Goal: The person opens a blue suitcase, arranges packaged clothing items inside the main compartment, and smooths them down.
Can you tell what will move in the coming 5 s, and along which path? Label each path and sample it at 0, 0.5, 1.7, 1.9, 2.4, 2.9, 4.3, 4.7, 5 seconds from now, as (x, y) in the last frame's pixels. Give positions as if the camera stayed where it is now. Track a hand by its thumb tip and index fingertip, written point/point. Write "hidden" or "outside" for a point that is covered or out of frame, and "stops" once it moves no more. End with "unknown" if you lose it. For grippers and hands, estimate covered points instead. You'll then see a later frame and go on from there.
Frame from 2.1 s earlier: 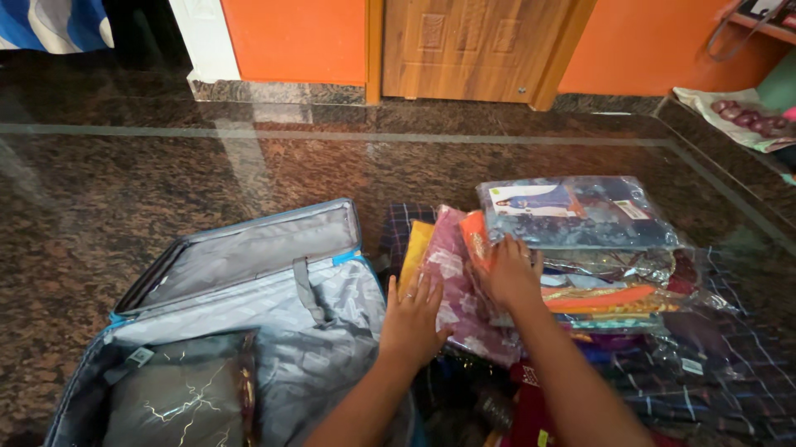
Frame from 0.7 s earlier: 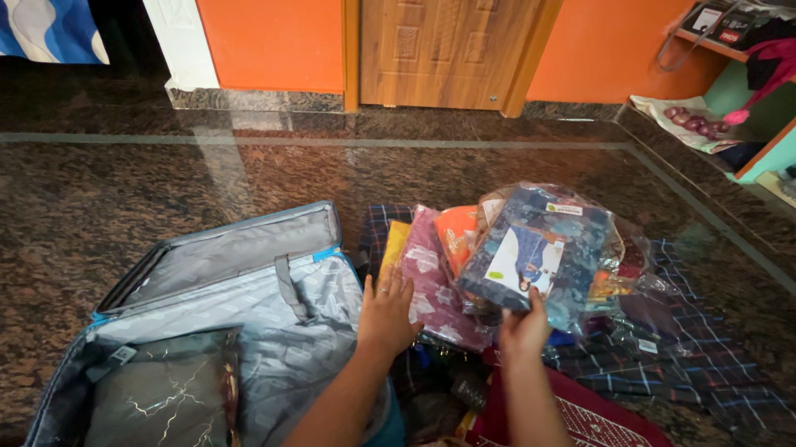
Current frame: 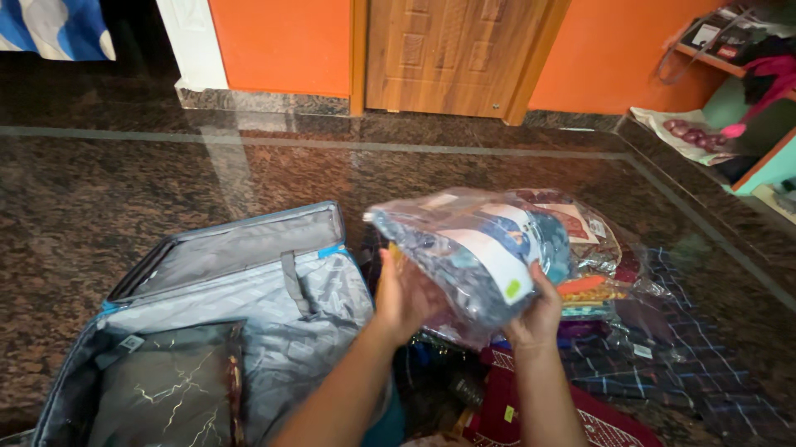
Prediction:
blue floral garment in plastic packet: (470, 258) (402, 332) (386, 426) (379, 436) (384, 444) (382, 446) (347, 382) stops
dark grey garment with lightning print in plastic packet: (172, 391) (172, 391) (172, 391) (172, 391) (172, 391) (172, 391) (197, 410) (209, 410) (215, 409)
left hand: (383, 251)/(433, 251) (214, 307)/(297, 293) (330, 398)/(297, 332) (383, 419)/(362, 352) (380, 420)/(363, 361) (380, 426)/(362, 363) (182, 365)/(156, 329) (186, 354)/(169, 323) (187, 354)/(170, 323)
right hand: (538, 262)/(516, 248) (530, 305)/(511, 305) (469, 405)/(515, 365) (388, 437)/(428, 377) (378, 438)/(413, 381) (380, 438)/(414, 381) (145, 355)/(167, 302) (181, 343)/(189, 309) (187, 346)/(196, 311)

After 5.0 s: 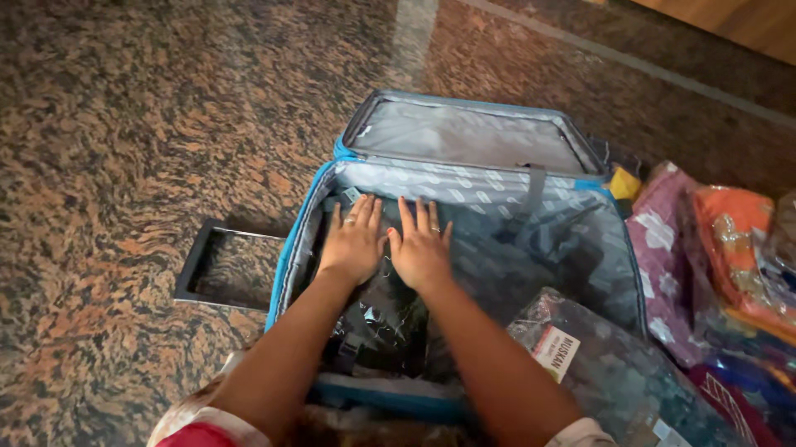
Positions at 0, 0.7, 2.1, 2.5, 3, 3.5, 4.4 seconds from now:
dark grey garment with lightning print in plastic packet: (383, 292) (384, 288) (376, 289) (382, 276) (369, 278) (374, 277) (377, 286)
left hand: (385, 238)/(376, 200) (381, 238)/(376, 199) (380, 229)/(379, 199) (427, 273)/(416, 219) (423, 277)/(409, 222) (429, 275)/(414, 218) (368, 302)/(368, 214)
right hand: (390, 232)/(404, 198) (384, 237)/(397, 206) (389, 237)/(407, 214) (350, 346)/(346, 326) (342, 348)/(332, 318) (345, 353)/(327, 320) (384, 270)/(413, 221)

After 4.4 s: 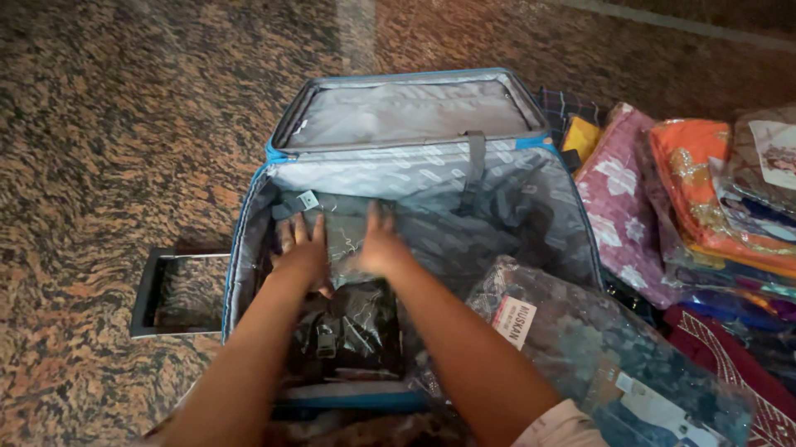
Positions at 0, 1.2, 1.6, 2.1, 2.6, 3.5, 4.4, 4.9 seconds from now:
blue floral garment in plastic packet: (603, 366) (603, 366) (603, 366) (603, 366) (603, 366) (578, 389) (587, 394) (547, 367)
dark grey garment with lightning print in plastic packet: (341, 283) (342, 280) (342, 282) (343, 282) (340, 288) (396, 420) stops
left hand: (332, 301)/(319, 212) (355, 299)/(319, 216) (352, 256)/(307, 199) (357, 267)/(311, 213) (353, 275)/(310, 218) (497, 301)/(460, 246) (563, 343)/(544, 281) (498, 320)/(491, 314)
right hand: (346, 265)/(368, 211) (345, 238)/(372, 197) (376, 210)/(405, 203) (372, 222)/(390, 208) (373, 224)/(405, 198) (518, 336)/(529, 277) (691, 434)/(716, 392) (700, 417)/(684, 397)

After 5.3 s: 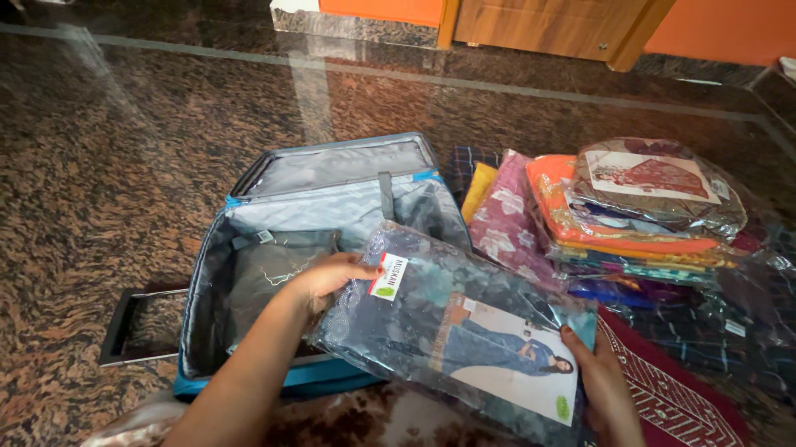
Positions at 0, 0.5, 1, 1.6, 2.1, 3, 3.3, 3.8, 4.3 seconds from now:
blue floral garment in plastic packet: (458, 329) (457, 332) (453, 311) (430, 211) (375, 202) (346, 231) (343, 227) (354, 222) (340, 237)
left hand: (381, 273)/(387, 272) (380, 277)/(382, 274) (376, 262)/(376, 261) (335, 173)/(342, 176) (285, 179)/(295, 188) (227, 179)/(260, 192) (174, 169)/(247, 173) (238, 186)/(271, 166) (250, 183)/(266, 177)
right hand: (568, 331)/(566, 328) (568, 331)/(567, 328) (569, 311)/(569, 307) (542, 186)/(535, 187) (476, 165)/(471, 169) (445, 203)/(436, 217) (451, 212)/(436, 226) (420, 256)/(447, 242) (464, 258)/(417, 252)

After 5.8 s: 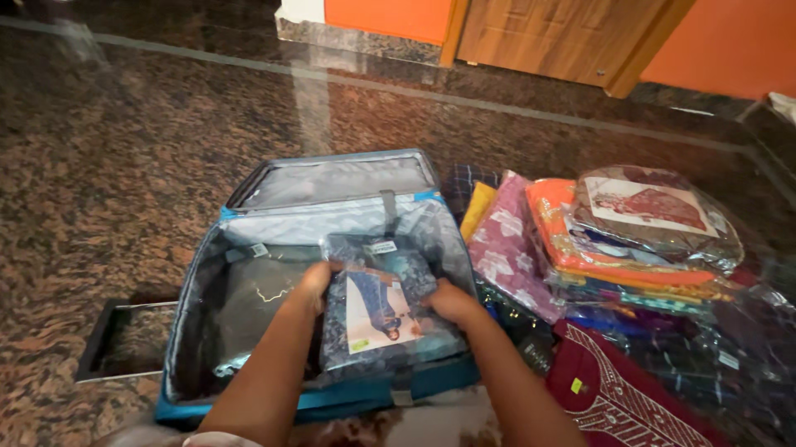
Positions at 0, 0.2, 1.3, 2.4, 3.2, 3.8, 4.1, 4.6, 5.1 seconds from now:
left hand: (341, 265)/(350, 272) (346, 269)/(354, 278) (353, 340)/(328, 280) (367, 381)/(376, 383) (358, 308)/(353, 290) (383, 323)/(359, 278) (390, 317)/(358, 268) (394, 332)/(374, 282) (389, 337)/(383, 280)
right hand: (422, 301)/(430, 289) (427, 303)/(438, 287) (430, 314)/(434, 286) (412, 370)/(423, 364) (419, 318)/(427, 301) (426, 308)/(435, 283) (426, 299)/(429, 284) (408, 337)/(414, 287) (384, 337)/(395, 284)

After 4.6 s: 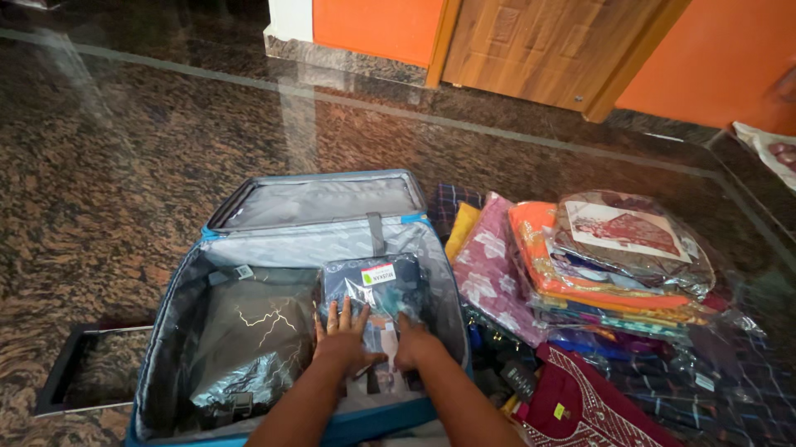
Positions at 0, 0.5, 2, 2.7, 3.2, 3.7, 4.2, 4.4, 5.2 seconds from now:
left hand: (383, 358)/(363, 304) (377, 363)/(371, 304) (356, 291)/(349, 259) (363, 289)/(354, 262) (365, 290)/(354, 263) (366, 329)/(363, 292) (360, 388)/(379, 333) (361, 387)/(378, 332) (352, 384)/(352, 374)
right hand: (397, 362)/(404, 309) (372, 363)/(384, 307) (364, 294)/(370, 260) (367, 294)/(369, 265) (368, 295)/(369, 269) (381, 338)/(373, 289) (401, 388)/(385, 331) (399, 390)/(384, 333) (412, 392)/(409, 369)

